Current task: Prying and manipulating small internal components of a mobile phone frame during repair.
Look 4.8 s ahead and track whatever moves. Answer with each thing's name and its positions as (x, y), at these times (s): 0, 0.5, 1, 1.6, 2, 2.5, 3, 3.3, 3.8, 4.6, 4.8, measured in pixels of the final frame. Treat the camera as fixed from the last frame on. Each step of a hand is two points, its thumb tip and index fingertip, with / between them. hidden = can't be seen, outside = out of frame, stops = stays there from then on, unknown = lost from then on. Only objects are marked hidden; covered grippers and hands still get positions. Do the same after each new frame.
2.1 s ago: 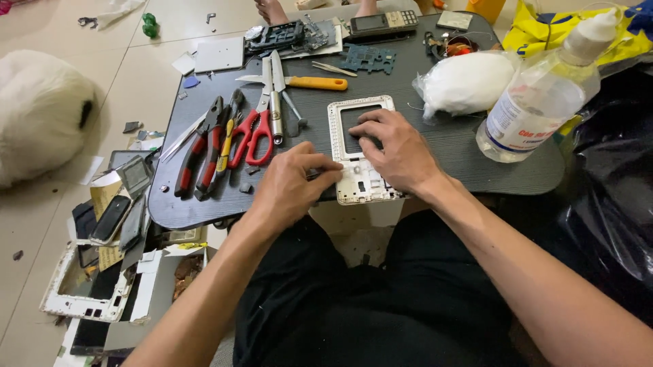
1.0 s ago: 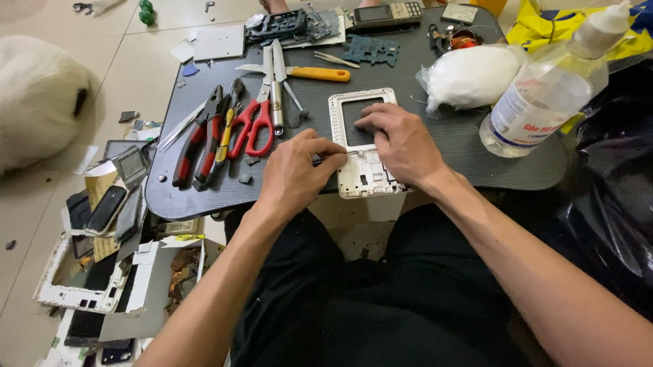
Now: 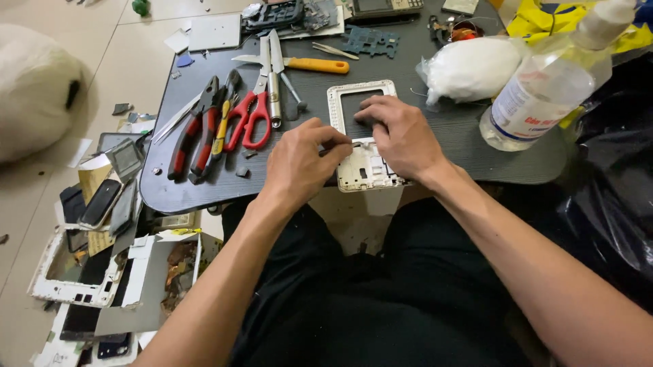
right hand: (377, 124)/(355, 119) (378, 125)/(358, 119) (378, 124)/(356, 120) (377, 124)/(355, 121) (377, 123)/(355, 121) (375, 123)/(355, 121) (379, 118)/(358, 112) (370, 139)/(370, 125) (368, 149)/(369, 144) (369, 147)/(373, 142) (387, 132)/(379, 120)

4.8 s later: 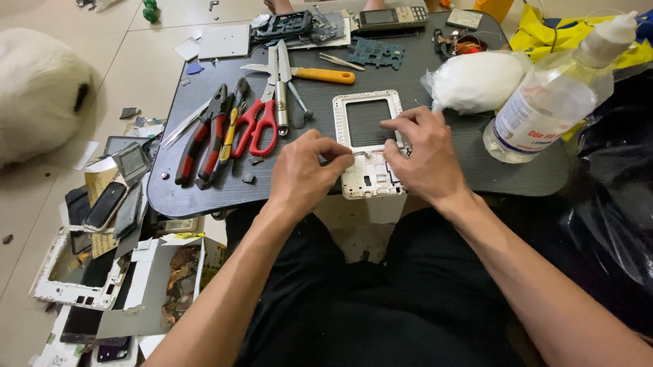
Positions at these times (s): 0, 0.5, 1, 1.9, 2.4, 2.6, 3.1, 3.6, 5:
right hand: (390, 140)/(382, 128) (388, 141)/(383, 142) stops

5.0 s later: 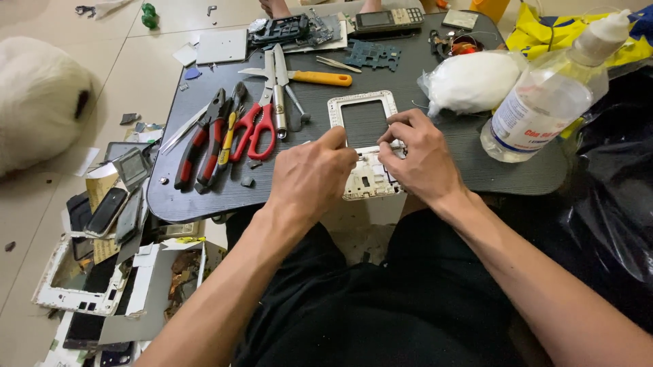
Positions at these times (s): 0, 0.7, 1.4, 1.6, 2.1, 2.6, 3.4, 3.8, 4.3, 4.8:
left hand: (346, 153)/(346, 168) (344, 157)/(351, 167) (349, 164)/(349, 169) (346, 162)/(346, 165) (346, 166)/(345, 169) (347, 171)/(347, 176) (343, 169)/(343, 169) (348, 168)/(348, 163) (351, 168)/(351, 164) (344, 170)/(342, 169)
right hand: (386, 145)/(383, 147) (384, 145)/(382, 149) (383, 145)/(383, 148) (383, 144)/(383, 147) (382, 145)/(383, 148) (384, 142)/(384, 146) (383, 145)/(378, 139) (369, 163)/(369, 156) (367, 160)/(371, 156) (378, 150)/(374, 147)

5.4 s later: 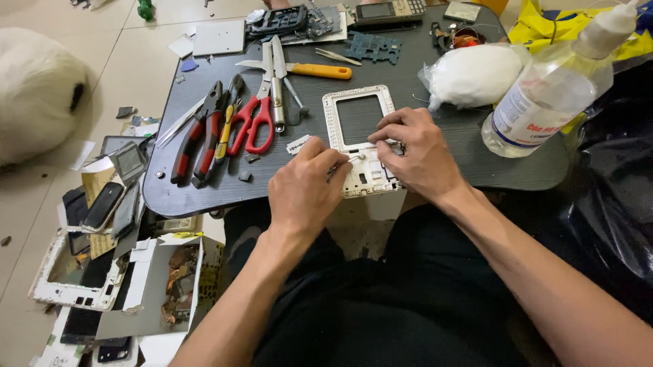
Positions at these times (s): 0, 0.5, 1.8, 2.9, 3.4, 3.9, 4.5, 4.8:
left hand: (346, 168)/(344, 166) (346, 168)/(346, 168) (347, 165)/(344, 173) (351, 174)/(350, 171) (350, 177)/(348, 174) (349, 161)/(345, 158) stops

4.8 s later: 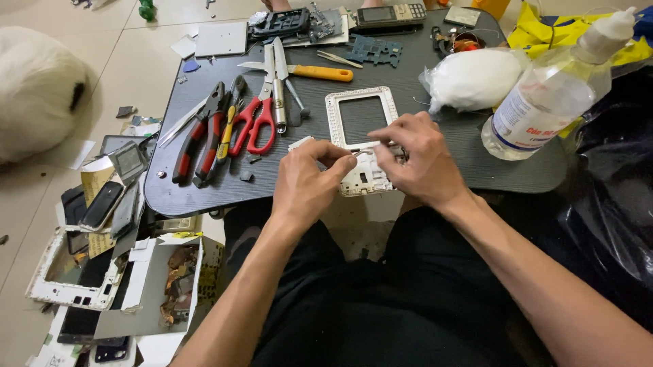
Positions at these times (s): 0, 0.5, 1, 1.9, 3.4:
small thin cotton-tipped pick: (358, 153) (361, 166) (359, 165) (357, 164) hidden
left hand: (350, 163)/(349, 159) (353, 173)/(351, 174) stops

